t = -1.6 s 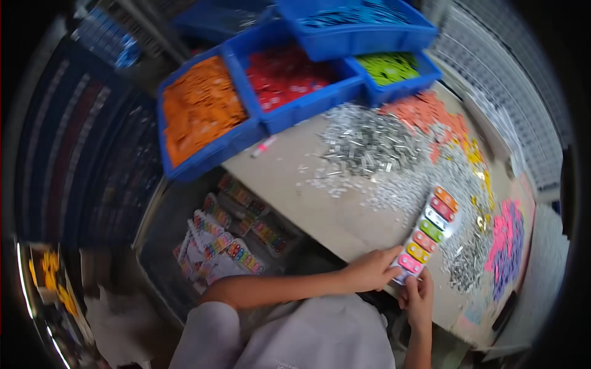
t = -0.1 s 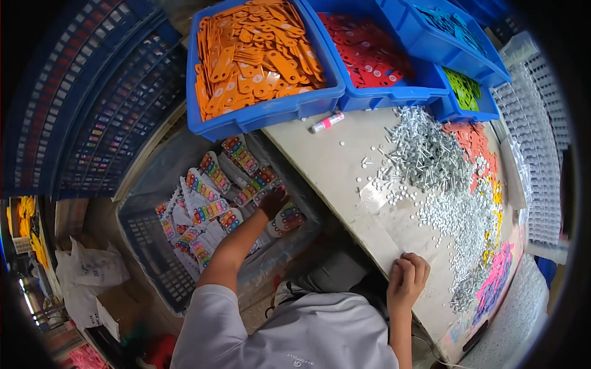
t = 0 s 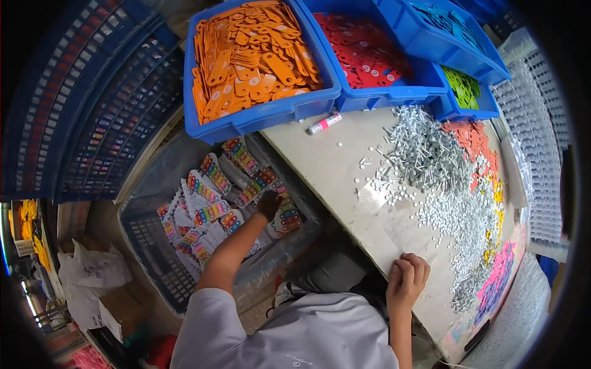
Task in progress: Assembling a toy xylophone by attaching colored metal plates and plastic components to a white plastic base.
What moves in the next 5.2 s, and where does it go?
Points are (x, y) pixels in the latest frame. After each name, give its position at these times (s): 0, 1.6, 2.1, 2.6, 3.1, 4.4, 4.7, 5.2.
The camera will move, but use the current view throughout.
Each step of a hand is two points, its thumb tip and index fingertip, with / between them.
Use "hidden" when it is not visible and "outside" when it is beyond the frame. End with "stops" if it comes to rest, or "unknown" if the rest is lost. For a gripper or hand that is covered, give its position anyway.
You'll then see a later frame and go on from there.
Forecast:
white plastic xylophone base: (513, 173) (513, 173) (513, 173) (516, 164) (540, 172) (446, 254) (452, 259) (453, 261)
left hand: (280, 205)/(280, 199) (250, 183)/(245, 175) (408, 262)/(402, 248) (393, 238)/(387, 242) (395, 236)/(394, 233) (408, 285)/(426, 262) (416, 274)/(432, 249) (429, 175)/(433, 170)
right hand: (397, 265)/(399, 262) (384, 268)/(393, 261) (508, 202)/(520, 199) (517, 190)/(521, 196) (537, 208)/(538, 207) (460, 272)/(465, 269) (460, 273)/(465, 272) (465, 277)/(469, 276)

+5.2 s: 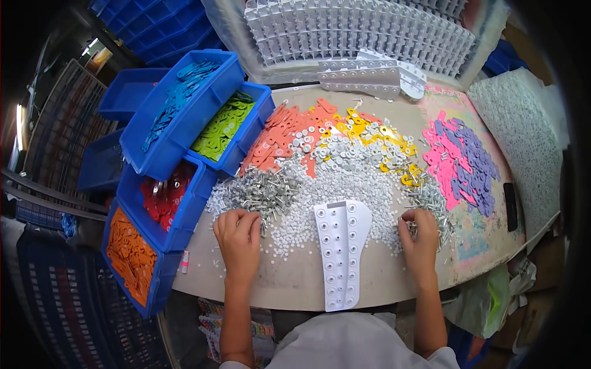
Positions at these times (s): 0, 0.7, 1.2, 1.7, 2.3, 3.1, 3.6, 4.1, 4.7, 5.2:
small metal pin: hidden hidden hidden hidden hidden hidden (380, 236) (342, 238) (346, 235) (346, 235)
small metal pin: hidden hidden hidden hidden hidden hidden hidden hidden (325, 238) (337, 244)
left hand: (258, 221)/(256, 215) (264, 213)/(260, 211) (325, 213)/(319, 209) (335, 217)/(332, 214) (337, 220)/(334, 215) (314, 196)/(314, 190) (308, 194)/(307, 190) (294, 197)/(297, 188) (320, 244)/(318, 238) (336, 249)/(332, 243)
right hand: (404, 223)/(408, 219) (338, 209)/(340, 205) (383, 205)/(384, 193) (407, 220)/(410, 212) (411, 221)/(412, 214) (422, 225)/(422, 218) (380, 237)/(381, 230) (342, 240)/(344, 235) (357, 237)/(354, 225) (413, 229)/(415, 222)

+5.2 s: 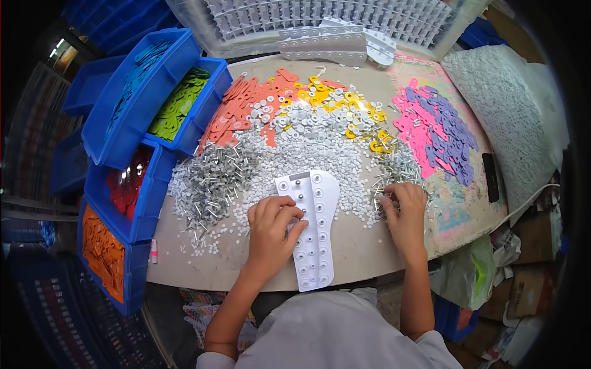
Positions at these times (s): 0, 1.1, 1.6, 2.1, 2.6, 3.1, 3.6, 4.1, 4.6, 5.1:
small metal pin: hidden hidden hidden hidden (330, 220) (315, 234) stops
small metal pin: hidden hidden hidden hidden (273, 231) (302, 241) (318, 246) (317, 249) stops
left hand: (304, 225)/(298, 219) (298, 233)/(289, 206) (247, 179)/(248, 172) (227, 199)/(229, 193) (275, 234)/(269, 227) (299, 246)/(297, 238) (317, 249)/(316, 244) (321, 257)/(321, 251) (220, 215)/(218, 216) (224, 215)/(221, 213)
right hand: (386, 199)/(388, 192) (382, 190)/(379, 184) (380, 189)/(379, 185) (377, 189)/(377, 184) (338, 225)/(336, 218) (324, 241)/(319, 229) (391, 203)/(393, 190) (395, 201)/(393, 190) (394, 199)/(396, 194) (390, 212)/(385, 206)

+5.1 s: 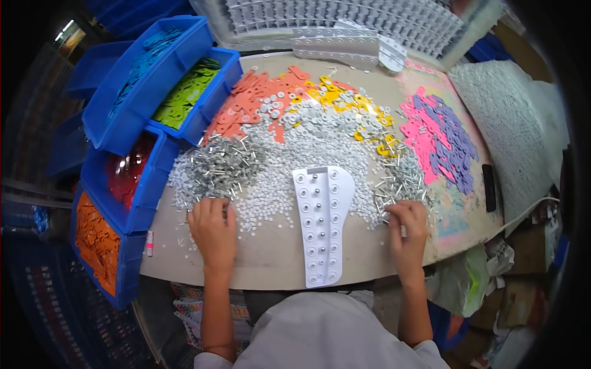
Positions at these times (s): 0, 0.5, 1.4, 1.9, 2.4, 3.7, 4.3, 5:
left hand: (228, 208)/(225, 206) (235, 229)/(234, 224) (321, 277)/(325, 273) (323, 284)/(324, 275) (299, 190)/(298, 173) (306, 137)/(303, 132) (304, 133)/(299, 128) (300, 181)/(300, 175)
right hand: (395, 216)/(392, 209) (334, 266)/(336, 261) (340, 257)/(334, 244) (336, 257)/(333, 243) (332, 257)/(326, 244) (331, 142)/(334, 137) (340, 158)/(340, 153) (335, 177)/(333, 172)

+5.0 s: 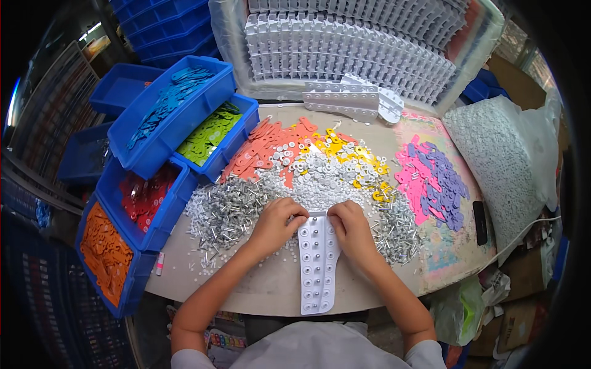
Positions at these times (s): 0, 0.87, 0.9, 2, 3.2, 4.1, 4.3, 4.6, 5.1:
left hand: (303, 221)/(304, 216) (300, 201)/(294, 200) (300, 195)/(295, 193) (293, 184)/(291, 178) (304, 234)/(306, 230) (304, 178)/(303, 174) (304, 180)/(303, 176) (300, 181)/(298, 176) (300, 254)/(303, 249)
right hand: (334, 219)/(332, 214) (336, 227)/(333, 221) (335, 227)/(332, 220) (339, 188)/(339, 184) (332, 233)/(332, 230) (337, 232)/(337, 227) (358, 214)/(357, 210) (338, 188)/(337, 184) (337, 196)/(339, 192)

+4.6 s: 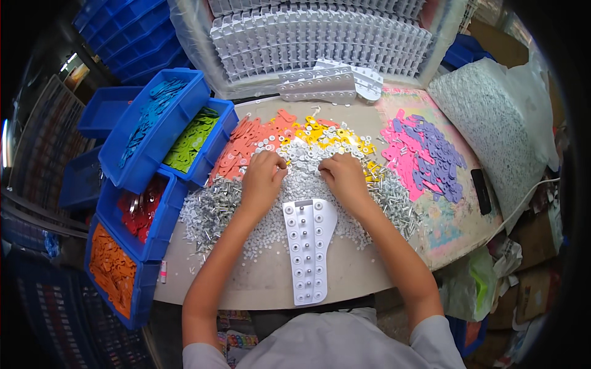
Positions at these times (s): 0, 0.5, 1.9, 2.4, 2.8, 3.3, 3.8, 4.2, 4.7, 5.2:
left hand: (285, 173)/(281, 168) (293, 246)/(296, 240) (288, 174)/(286, 170) (286, 180)/(286, 177) (292, 245)/(292, 240) (298, 249)/(297, 245) (295, 241)/(293, 237) (304, 173)/(298, 173) (295, 172)/(287, 171) (307, 256)/(306, 253)
right hand: (325, 174)/(324, 170) (324, 182)/(326, 178) (345, 219)/(342, 212) (321, 169)/(321, 167) (329, 183)/(329, 181) (323, 246)/(323, 241) (323, 248)/(324, 243) (320, 250)/(323, 243) (319, 248)/(322, 242) (313, 269)/(316, 249)

